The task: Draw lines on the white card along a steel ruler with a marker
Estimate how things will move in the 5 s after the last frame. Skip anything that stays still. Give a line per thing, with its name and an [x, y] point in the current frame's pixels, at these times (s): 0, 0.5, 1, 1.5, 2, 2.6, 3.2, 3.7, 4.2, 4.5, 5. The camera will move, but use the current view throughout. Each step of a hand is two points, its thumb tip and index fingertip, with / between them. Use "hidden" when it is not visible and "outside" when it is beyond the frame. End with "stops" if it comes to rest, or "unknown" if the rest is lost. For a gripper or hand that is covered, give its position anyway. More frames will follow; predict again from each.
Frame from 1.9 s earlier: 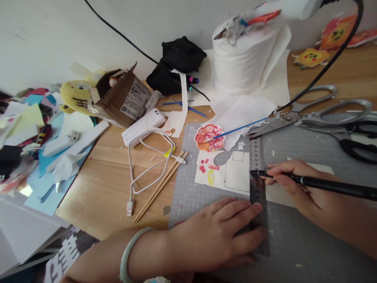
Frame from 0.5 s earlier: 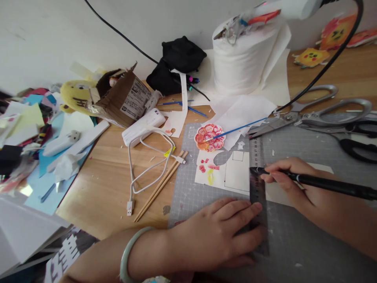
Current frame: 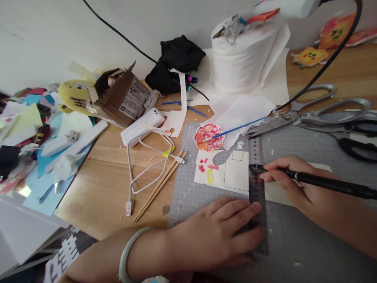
black marker pen: [315, 180] [315, 184] [314, 179] [297, 184] [289, 183] [284, 185] [290, 184] [320, 207] [329, 191] [304, 186] [297, 180]
steel ruler: [257, 192] [257, 192] [257, 192] [259, 196] [260, 198] [260, 198] [264, 198] [265, 211] [262, 188] [248, 175] [246, 172]
right hand: [270, 174]/[266, 172] [273, 180]/[267, 182] [277, 167]/[267, 162] [273, 177]/[259, 168] [271, 177]/[260, 173] [268, 181]/[261, 179] [278, 183]/[262, 175] [290, 203]/[290, 216] [289, 192]/[294, 187] [275, 187]/[280, 186] [277, 184]/[276, 184]

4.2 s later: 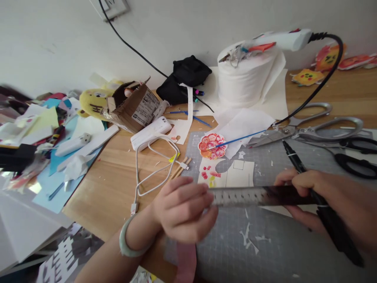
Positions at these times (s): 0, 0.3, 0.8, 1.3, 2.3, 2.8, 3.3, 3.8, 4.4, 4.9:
black marker pen: [319, 200] [299, 196] [294, 190] [292, 189] [291, 185] [292, 186] [286, 194] [285, 193] [286, 192] [297, 180]
steel ruler: [259, 196] [247, 183] [246, 180] stops
left hand: [205, 210]/[212, 211] [211, 178]/[214, 178] [215, 182]/[221, 172] [213, 179]/[220, 173] [212, 181]/[219, 174] [214, 180]/[220, 174] [226, 195]/[232, 184] [229, 203]/[234, 186] stops
right hand: [284, 200]/[288, 196] [272, 196]/[277, 195] [274, 193]/[274, 194] [272, 193]/[273, 191] [272, 188]/[273, 187] [271, 191]/[267, 184] [269, 192]/[260, 190] [269, 192]/[263, 191] [268, 190]/[264, 192] [277, 174]/[261, 173]

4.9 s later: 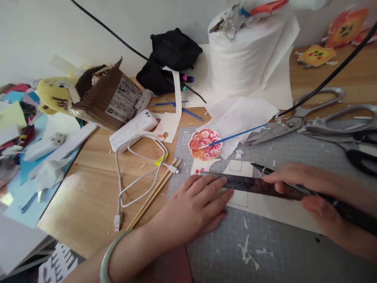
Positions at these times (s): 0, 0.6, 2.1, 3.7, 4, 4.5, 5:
black marker pen: [315, 197] [283, 172] [308, 177] [301, 201] [299, 205] [357, 197] [351, 179]
steel ruler: [247, 185] [240, 182] [245, 184] [243, 188] [243, 187] [275, 159] [282, 147]
left hand: [225, 214]/[232, 194] [235, 237]/[232, 189] [238, 256]/[233, 189] [225, 209]/[223, 178] [226, 209]/[223, 175] [225, 215]/[207, 160] [224, 215]/[221, 171]
right hand: [288, 189]/[265, 182] [245, 164]/[253, 175] [262, 166]/[276, 180] [284, 197]/[280, 192] [284, 201]/[278, 196] [339, 185]/[321, 184] [334, 175]/[326, 174]

